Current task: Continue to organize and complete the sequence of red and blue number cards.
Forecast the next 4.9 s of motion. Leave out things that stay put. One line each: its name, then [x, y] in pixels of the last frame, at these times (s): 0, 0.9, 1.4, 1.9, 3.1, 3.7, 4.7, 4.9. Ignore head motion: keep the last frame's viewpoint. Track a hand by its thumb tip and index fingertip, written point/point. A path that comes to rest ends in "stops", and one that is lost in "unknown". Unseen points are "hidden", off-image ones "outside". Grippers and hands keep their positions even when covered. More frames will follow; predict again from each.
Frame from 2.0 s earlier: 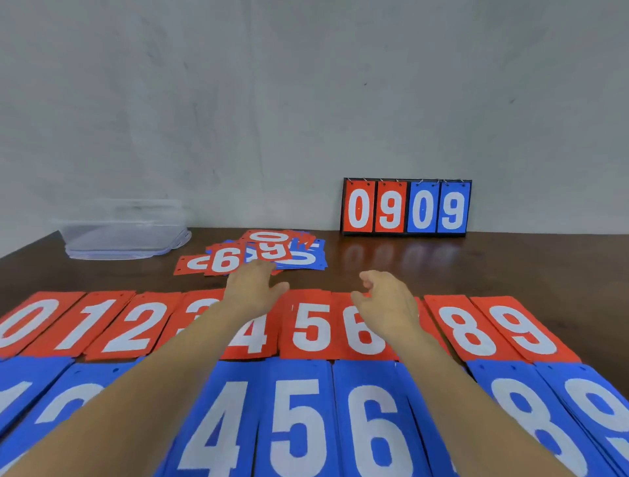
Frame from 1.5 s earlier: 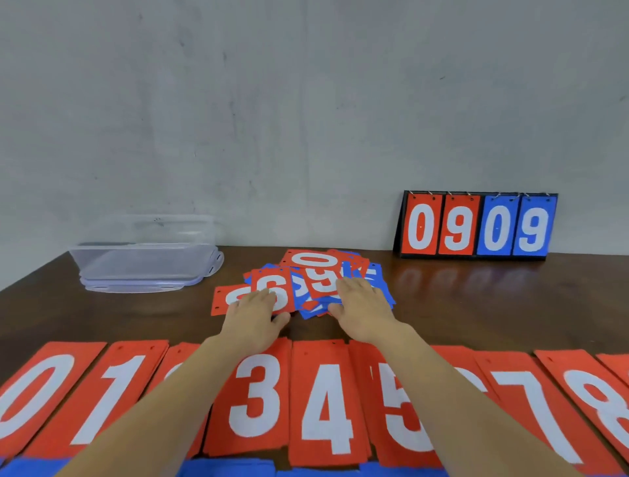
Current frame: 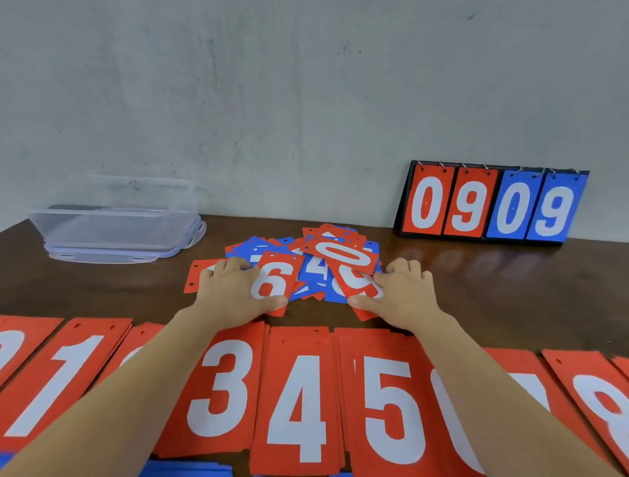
red number 6 card: [274, 281] [276, 259] [291, 249] [384, 312] [458, 402] stops
red number 9 card: [357, 285] [352, 276] [369, 246] [462, 254] outside outside outside outside
left hand: [285, 295]/[261, 268] [267, 264]/[257, 245] [286, 258]/[273, 249] [380, 324]/[373, 326] [470, 399]/[434, 367] [545, 434]/[491, 372] [487, 410]/[437, 331] [407, 368]/[368, 304]
right hand: [350, 295]/[375, 273] [356, 288]/[374, 257] [396, 264]/[400, 260] [515, 286]/[512, 278] outside outside [598, 396]/[604, 321] [503, 356]/[507, 293]

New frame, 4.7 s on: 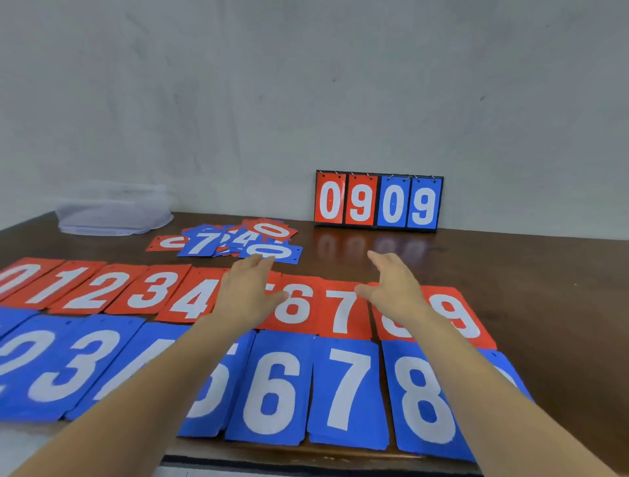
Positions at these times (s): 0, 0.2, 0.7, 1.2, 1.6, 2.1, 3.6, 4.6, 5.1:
blue number 7 card: [201, 243] [201, 243] [201, 243] [201, 239] [203, 236] [203, 209] [138, 246] [95, 294] [147, 320]
blue number 0 card: [271, 252] [271, 252] [271, 252] [263, 246] [267, 243] [263, 210] [51, 273] outside outside
left hand: [289, 288]/[271, 250] [259, 276]/[243, 243] [204, 238]/[191, 236] [207, 243]/[189, 242] [196, 235]/[187, 219] [190, 217]/[188, 216] [49, 256]/[47, 257] outside outside
right hand: [355, 283]/[370, 246] [317, 270]/[330, 237] [274, 251]/[296, 234] [269, 252]/[293, 244] [285, 250]/[301, 231] [286, 212]/[288, 207] [128, 247]/[135, 227] [57, 283]/[86, 262] [114, 314]/[133, 296]

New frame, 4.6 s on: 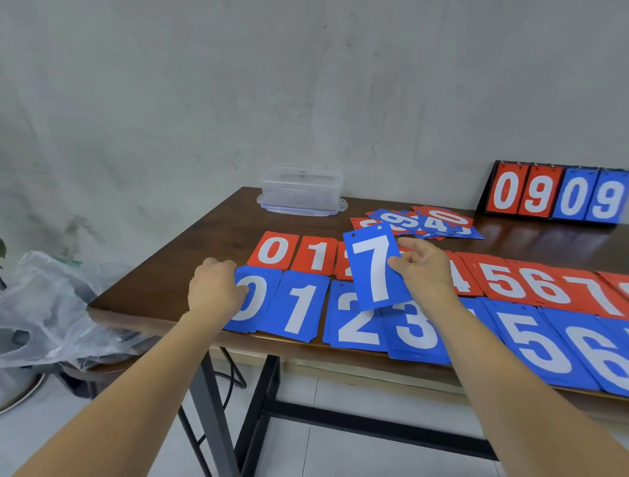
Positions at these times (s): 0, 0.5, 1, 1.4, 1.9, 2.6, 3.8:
blue number 7 card: [375, 267] [438, 292] outside [624, 350] outside outside hidden
blue number 4 card: [434, 225] [434, 225] [434, 225] [434, 225] [434, 225] [434, 225] [448, 239]
red number 0 card: [447, 216] [447, 216] [447, 216] [447, 216] [447, 216] [447, 216] [488, 241]
left hand: [244, 282]/[231, 272] [337, 283]/[318, 260] [477, 297]/[453, 271] [517, 318]/[493, 288] [535, 311]/[508, 283] [422, 236]/[409, 223] [447, 229]/[441, 233]
right hand: [389, 254]/[398, 239] [468, 284]/[471, 270] outside outside [616, 318]/[614, 293] [482, 244]/[486, 236] [501, 235]/[509, 235]

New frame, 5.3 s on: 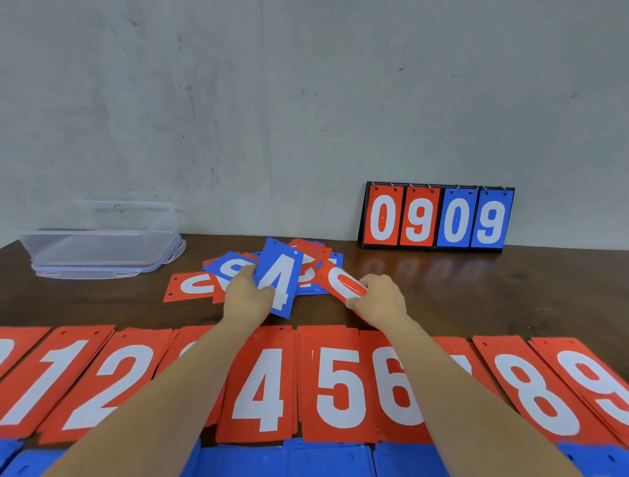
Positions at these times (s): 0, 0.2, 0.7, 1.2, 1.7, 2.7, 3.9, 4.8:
blue number 4 card: [277, 277] [277, 262] [272, 250] [289, 278] [180, 291] [129, 380] outside outside
red number 0 card: [344, 284] [351, 285] [320, 239] [247, 280] [63, 304] outside outside outside
left hand: [267, 285]/[250, 263] [262, 271]/[260, 267] [263, 264]/[267, 263] [234, 271]/[238, 277] [45, 311]/[54, 299] outside outside/[91, 444] [239, 306]/[232, 283]
right hand: [344, 300]/[360, 281] [354, 283]/[370, 268] [336, 250]/[336, 252] [267, 282]/[276, 283] [171, 302]/[191, 274] [90, 390]/[109, 365] outside [318, 319]/[330, 300]

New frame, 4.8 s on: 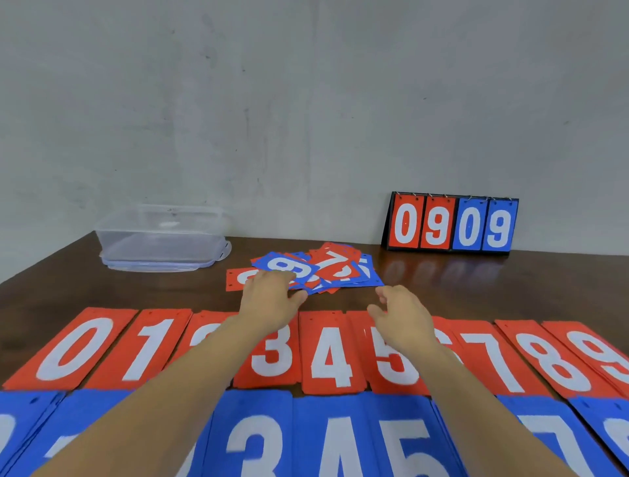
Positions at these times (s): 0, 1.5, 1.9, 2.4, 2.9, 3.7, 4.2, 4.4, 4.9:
red number 7 card: [332, 259] [352, 280] [352, 280] [353, 278] [352, 272] [351, 269] [416, 270] [448, 270] [489, 327]
red number 6 card: hidden [411, 283] [407, 283] [410, 283] [423, 274] [435, 258] [427, 265] [439, 280] [438, 330]
left hand: [304, 289]/[293, 272] [353, 277]/[341, 264] [364, 288]/[340, 269] [359, 288]/[342, 265] [353, 286]/[339, 265] [348, 271]/[337, 260] [397, 266]/[389, 270] [428, 275]/[417, 276] [427, 322]/[414, 323]
right hand: [371, 300]/[377, 286] [415, 285]/[428, 264] [405, 292]/[417, 271] [409, 297]/[422, 276] [432, 281]/[435, 275] [442, 269]/[441, 267] [436, 269]/[437, 272] [456, 276]/[459, 280] [522, 331]/[523, 311]

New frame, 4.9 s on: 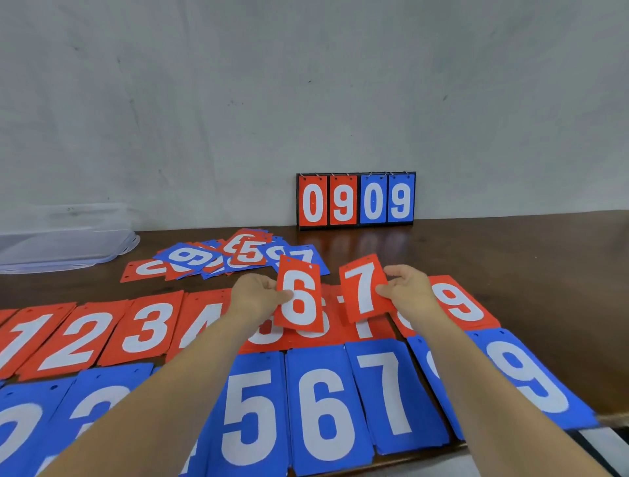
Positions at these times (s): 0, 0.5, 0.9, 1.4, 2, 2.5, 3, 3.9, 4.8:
red number 7 card: [364, 288] [358, 307] stops
red number 6 card: [299, 294] [311, 315] stops
blue number 9 card: [277, 255] [277, 255] [277, 255] [277, 255] [277, 255] [284, 255] [269, 228] [293, 230] [397, 291]
blue number 7 card: [306, 258] [306, 258] [306, 258] [306, 258] [304, 259] [310, 255] [326, 230] [270, 248] [314, 309]
left hand: [291, 289]/[283, 291] [306, 306]/[289, 298] [301, 297]/[284, 278] [269, 273]/[257, 260] [286, 264]/[265, 243] [285, 262]/[273, 245] [264, 244]/[259, 239] [262, 249]/[255, 246] [301, 302]/[298, 299]
right hand: [377, 287]/[385, 270] [374, 303]/[380, 285] [365, 296]/[368, 279] [330, 269]/[334, 255] [299, 268]/[312, 243] [305, 267]/[316, 253] [333, 236]/[334, 234] [289, 239]/[290, 246] [413, 290]/[424, 274]

